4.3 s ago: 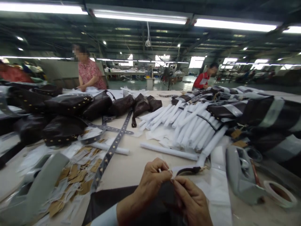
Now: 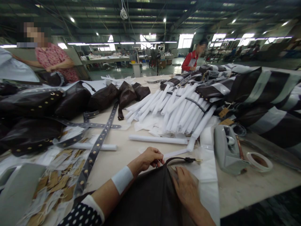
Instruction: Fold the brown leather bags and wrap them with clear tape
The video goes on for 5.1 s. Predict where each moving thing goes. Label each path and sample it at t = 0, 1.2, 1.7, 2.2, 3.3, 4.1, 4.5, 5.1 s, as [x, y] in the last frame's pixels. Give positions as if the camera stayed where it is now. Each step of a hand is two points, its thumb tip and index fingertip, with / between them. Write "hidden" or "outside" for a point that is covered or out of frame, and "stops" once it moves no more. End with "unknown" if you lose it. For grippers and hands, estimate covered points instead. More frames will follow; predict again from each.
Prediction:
brown leather bag: [148, 201] [151, 204] [154, 202] [152, 202] [153, 200] [151, 206] [151, 206] [150, 203]
hang tag with string: hidden [185, 172] [179, 170] [178, 165] [181, 164] [178, 168] [185, 168] [181, 172]
left hand: [163, 159]/[162, 159] [169, 162]/[170, 164] [172, 170]/[176, 162] [173, 167]/[175, 166] [172, 164]/[169, 165] [171, 177]/[169, 159] [170, 178]/[168, 166] [171, 175]/[171, 169]
right hand: [174, 176]/[174, 171] [189, 174]/[187, 170] [178, 167]/[178, 171] [176, 163]/[177, 161] [180, 168]/[177, 169] [174, 169]/[171, 165] [181, 171]/[180, 167] [177, 174]/[176, 177]

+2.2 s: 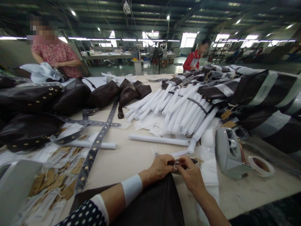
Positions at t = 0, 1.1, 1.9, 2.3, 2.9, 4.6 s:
brown leather bag: [150, 204] [152, 203] [150, 208] [149, 208] [148, 206] [149, 197]
hang tag with string: [178, 166] [181, 165] [178, 170] [185, 170] [181, 174] [170, 169]
left hand: [173, 169]/[175, 167] [173, 166]/[169, 167] [170, 179]/[169, 160] [170, 180]/[167, 167] [171, 177]/[171, 171] [162, 164]/[162, 166]
right hand: [176, 164]/[177, 163] [180, 169]/[177, 171] [174, 171]/[171, 167] [181, 173]/[180, 168] [177, 176]/[176, 179] [269, 159]/[268, 165]

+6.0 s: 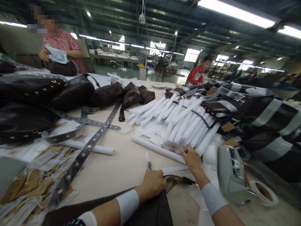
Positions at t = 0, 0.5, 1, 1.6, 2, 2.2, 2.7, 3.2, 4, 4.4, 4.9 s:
brown leather bag: [143, 212] [144, 215] [145, 224] outside outside outside outside [158, 224] outside outside outside
clear plastic wrap piece: [197, 195] [197, 195] [188, 193] [195, 193] [192, 191] [204, 201] [213, 202] [214, 197] [217, 199] [216, 198] [215, 195]
left hand: [163, 178]/[162, 180] [163, 178]/[161, 180] [185, 176]/[189, 175] [207, 204]/[201, 197] [199, 193]/[195, 195] [181, 189]/[182, 186] [187, 184]/[189, 179] [213, 191]/[207, 190] [235, 199]/[224, 191] [220, 195]/[218, 193] [213, 198]/[213, 204]
right hand: [182, 152]/[183, 153] [186, 153]/[188, 157] [194, 183]/[191, 183] [204, 188]/[205, 190] [196, 196]/[192, 188] [216, 198]/[214, 196] [234, 219]/outside [235, 216]/[240, 225] [231, 215]/[233, 220] [233, 215]/[233, 219] [230, 214]/[227, 216]

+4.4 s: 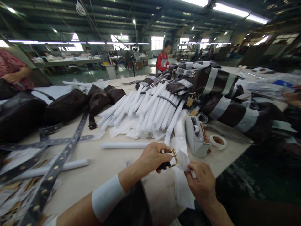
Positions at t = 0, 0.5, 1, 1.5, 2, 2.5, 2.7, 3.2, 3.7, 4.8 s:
brown leather bag: [129, 210] [128, 213] [128, 215] [127, 214] [125, 209] [119, 200] [119, 196] [120, 189] [120, 186] [119, 189]
clear plastic wrap piece: [182, 160] [180, 158] [177, 158] [178, 149] [170, 135] [152, 132] [147, 131] [143, 131] [139, 133] [135, 135]
left hand: [172, 157]/[174, 156] [170, 161]/[172, 165] [170, 160]/[172, 156] [169, 146]/[167, 150] [158, 137]/[159, 142] [142, 134]/[146, 139] [137, 135]/[142, 135] [133, 138]/[139, 137] [128, 140]/[134, 141] [124, 143]/[127, 146]
right hand: [188, 167]/[188, 169] [186, 167]/[184, 169] [183, 162]/[180, 164] [176, 164]/[179, 158] [162, 147]/[163, 153] [149, 143]/[149, 149] [146, 141]/[146, 147] [143, 140]/[143, 145] [138, 141]/[137, 145] [133, 146]/[133, 151]

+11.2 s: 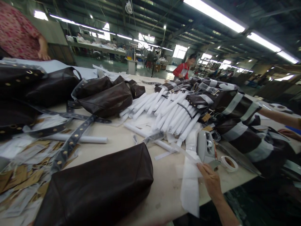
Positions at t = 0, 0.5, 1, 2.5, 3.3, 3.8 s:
brown leather bag: hidden hidden [91, 196] [106, 186] [118, 187] [125, 187]
clear plastic wrap piece: [189, 164] [164, 190] [146, 200] hidden [109, 153] [111, 159]
right hand: [197, 165]/[194, 164] [175, 187]/[171, 192] [160, 189]/[156, 195] unknown

